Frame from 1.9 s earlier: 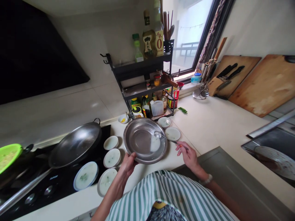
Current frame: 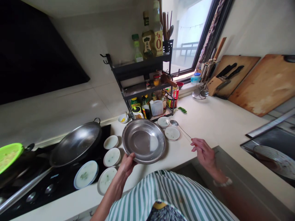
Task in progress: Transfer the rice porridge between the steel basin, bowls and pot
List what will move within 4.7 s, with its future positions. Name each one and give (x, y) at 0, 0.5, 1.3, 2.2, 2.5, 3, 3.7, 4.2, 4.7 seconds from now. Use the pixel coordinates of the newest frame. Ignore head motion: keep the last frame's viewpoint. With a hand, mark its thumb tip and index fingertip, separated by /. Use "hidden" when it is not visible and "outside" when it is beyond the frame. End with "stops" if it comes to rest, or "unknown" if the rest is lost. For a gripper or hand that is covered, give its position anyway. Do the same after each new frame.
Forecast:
long-handled metal spoon: (185, 133) (184, 133) (170, 145) (186, 136) (187, 133) (178, 139) (170, 146) (171, 141) (175, 125)
right hand: (196, 146)/(191, 142) (196, 144)/(192, 140) (183, 144)/(181, 143) (199, 142)/(196, 139) (199, 146)/(194, 142) (192, 147)/(187, 143) (183, 144)/(181, 144) (185, 139)/(183, 139) (190, 123)/(188, 123)

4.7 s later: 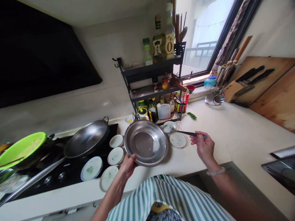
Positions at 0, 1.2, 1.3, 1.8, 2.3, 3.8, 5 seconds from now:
steel basin: (146, 143) (148, 143) (148, 144) (150, 144) (150, 143) (165, 129) (187, 125)
long-handled metal spoon: (181, 132) (173, 143) (174, 144) (183, 129) (186, 125) (193, 134) (192, 144)
left hand: (138, 156)/(136, 151) (141, 158)/(138, 152) (141, 159)/(138, 153) (143, 160)/(140, 155) (144, 159)/(141, 154) (154, 143)/(152, 131) (167, 138)/(168, 119)
right hand: (197, 133)/(196, 132) (185, 139)/(182, 140) (186, 138)/(184, 139) (198, 128)/(196, 128) (196, 131)/(191, 128) (207, 141)/(201, 139) (212, 158)/(201, 156)

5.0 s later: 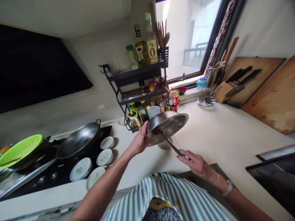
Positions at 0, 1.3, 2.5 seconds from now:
steel basin: (166, 127) (147, 126) (132, 152)
long-handled metal spoon: (171, 145) (176, 145) (154, 151)
left hand: (146, 140)/(148, 121) (136, 142)/(135, 132) (128, 169)/(124, 169)
right hand: (189, 160)/(177, 157) (190, 159)/(184, 153) (163, 150)/(163, 149)

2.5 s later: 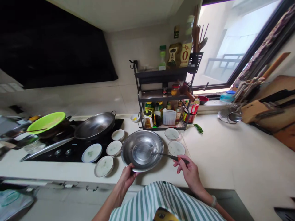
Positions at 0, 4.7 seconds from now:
steel basin: (142, 150) (149, 145)
long-handled metal spoon: (168, 156) (157, 150)
left hand: (136, 166)/(132, 165) (23, 172)/(42, 165)
right hand: (180, 158)/(178, 157) (136, 148)/(138, 134)

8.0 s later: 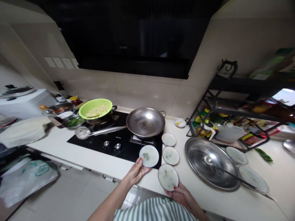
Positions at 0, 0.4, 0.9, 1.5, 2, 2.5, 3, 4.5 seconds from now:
blue-and-white bowl: (149, 156) (149, 156) (144, 161) (135, 156) (134, 128) (135, 120) (135, 117) (143, 116)
brown-rimmed white bowl: (168, 177) (170, 181) (172, 185) (175, 161) (165, 125) (159, 117) (158, 114) (158, 113)
left hand: (143, 158)/(144, 157) (144, 156)/(145, 155) (138, 161)/(141, 160) (128, 156)/(132, 155) (127, 126)/(130, 128) (131, 116)/(131, 119) (136, 115)/(130, 113) (141, 127)/(145, 113)
right hand: (174, 187)/(170, 174) (174, 190)/(170, 174) (175, 191)/(171, 176) (179, 165)/(177, 159) (168, 130)/(167, 125) (162, 118)/(164, 116) (159, 115)/(160, 108) (161, 119)/(155, 109)

